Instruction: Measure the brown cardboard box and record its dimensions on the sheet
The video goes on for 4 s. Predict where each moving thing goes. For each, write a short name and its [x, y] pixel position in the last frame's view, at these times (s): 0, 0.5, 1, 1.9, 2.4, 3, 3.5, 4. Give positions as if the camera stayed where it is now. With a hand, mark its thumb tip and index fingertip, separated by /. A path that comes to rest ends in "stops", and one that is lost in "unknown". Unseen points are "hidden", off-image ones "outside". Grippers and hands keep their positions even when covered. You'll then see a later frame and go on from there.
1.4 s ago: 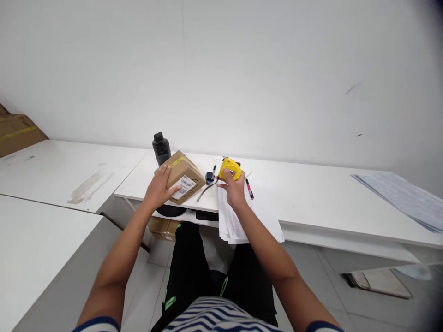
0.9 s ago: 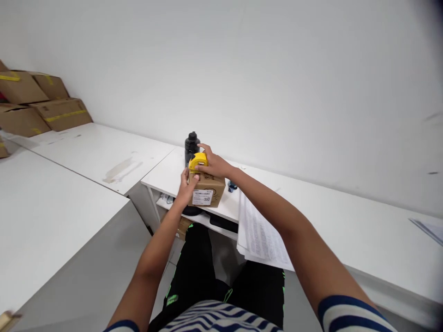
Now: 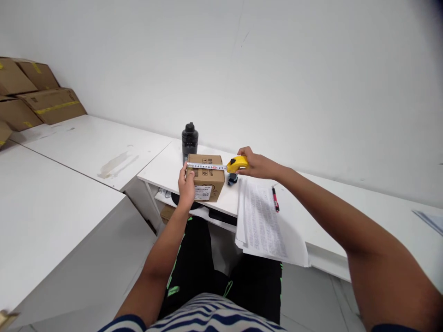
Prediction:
yellow tape measure: [237, 164] [232, 157] [188, 161] [279, 215] [268, 207] stops
red and black pen: [276, 199] [276, 199] [276, 199] [276, 199] [293, 190] [297, 187] stops
left hand: [191, 172]/[186, 162] [190, 170]/[185, 162] [189, 170]/[176, 164] [287, 223]/[275, 215] [276, 209]/[268, 208] [274, 206]/[266, 206] stops
right hand: [236, 172]/[238, 157] [229, 167]/[228, 153] [187, 169]/[186, 158] [296, 192]/[286, 195] [285, 177]/[281, 179] [279, 180]/[280, 190] [277, 182]/[281, 191] [278, 182]/[283, 192]

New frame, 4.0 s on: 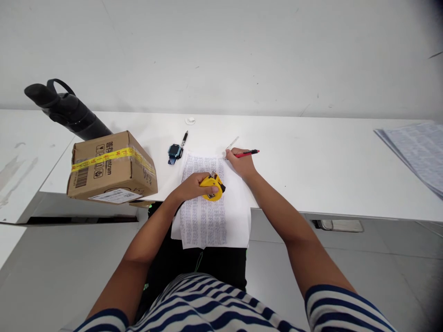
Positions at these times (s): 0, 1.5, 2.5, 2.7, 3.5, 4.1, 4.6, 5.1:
small brown cardboard box with white label: [112, 168] [112, 168] [112, 168] [112, 168] [106, 191] [81, 206] [112, 186] [92, 195]
yellow tape measure: [213, 188] [211, 186] [154, 241] [122, 235] [136, 149] [134, 204] [117, 193] [134, 183]
red and black pen: [244, 154] [244, 152] [167, 289] stops
left hand: [218, 190]/[212, 189] [217, 190]/[211, 188] [120, 275]/[143, 208] [85, 262]/[118, 209] [68, 174]/[74, 168] [44, 137]/[64, 137] [108, 143]/[111, 149] [120, 195]/[108, 165]
right hand: [225, 151]/[233, 161] [227, 152]/[234, 160] [151, 263]/[155, 209] [118, 255]/[123, 215] [140, 159]/[138, 129] [112, 227]/[125, 189] [85, 216]/[88, 182] [127, 199]/[141, 160]

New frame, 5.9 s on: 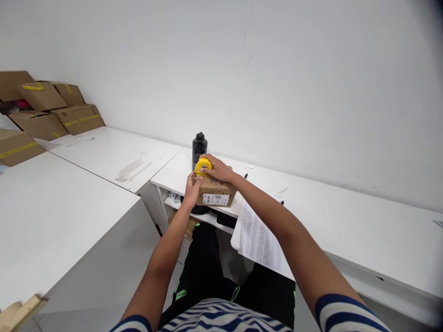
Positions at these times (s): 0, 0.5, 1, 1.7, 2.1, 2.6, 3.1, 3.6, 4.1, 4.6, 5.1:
yellow tape measure: [204, 167] [205, 171] [218, 171] [237, 172] stops
right hand: [201, 169]/[199, 157] [203, 174]/[198, 163] [216, 175]/[210, 164] [237, 176]/[231, 164] stops

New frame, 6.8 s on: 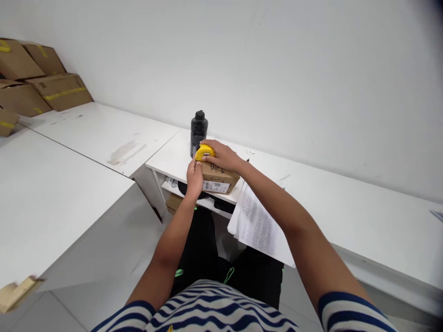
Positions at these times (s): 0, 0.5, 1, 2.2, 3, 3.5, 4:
small brown cardboard box with white label: [219, 176] [222, 175] [221, 173] [216, 169] [215, 168] [218, 173] [212, 162]
yellow tape measure: [204, 153] [205, 155] [227, 157] [254, 160] [253, 160] [212, 151] [244, 194]
left hand: [199, 162]/[198, 154] [200, 163]/[200, 155] [199, 163]/[199, 155] [199, 160]/[198, 153] [200, 159]/[198, 152] [200, 160]/[193, 151] [240, 194]/[241, 184]
right hand: [205, 158]/[199, 144] [202, 158]/[196, 146] [226, 162]/[220, 149] [253, 167]/[248, 150] [251, 166]/[248, 151] [211, 157]/[210, 142] [266, 194]/[245, 179]

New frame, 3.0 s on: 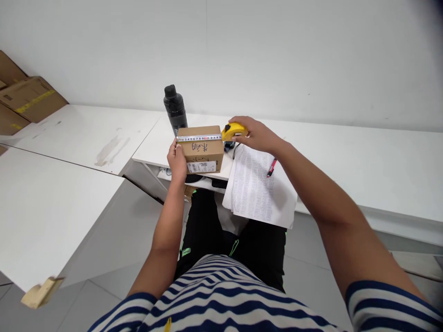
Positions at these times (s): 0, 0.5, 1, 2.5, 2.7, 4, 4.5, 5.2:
yellow tape measure: [234, 132] [185, 132] [225, 171] [257, 169] [259, 168] [259, 168] [260, 168] [257, 155]
red and black pen: [272, 167] [272, 167] [272, 167] [294, 150] [295, 149] [300, 149] [302, 148] [280, 151]
left hand: [178, 144]/[177, 136] [177, 145]/[170, 136] [221, 172]/[224, 161] [260, 166]/[257, 167] [262, 165]/[257, 166] [262, 165]/[258, 166] [264, 165]/[261, 165] [260, 157]/[257, 152]
right hand: [232, 139]/[227, 123] [186, 139]/[182, 122] [243, 167]/[224, 156] [280, 145]/[284, 153] [280, 145]/[284, 153] [283, 145]/[288, 153] [285, 145]/[290, 153] [273, 153]/[265, 139]

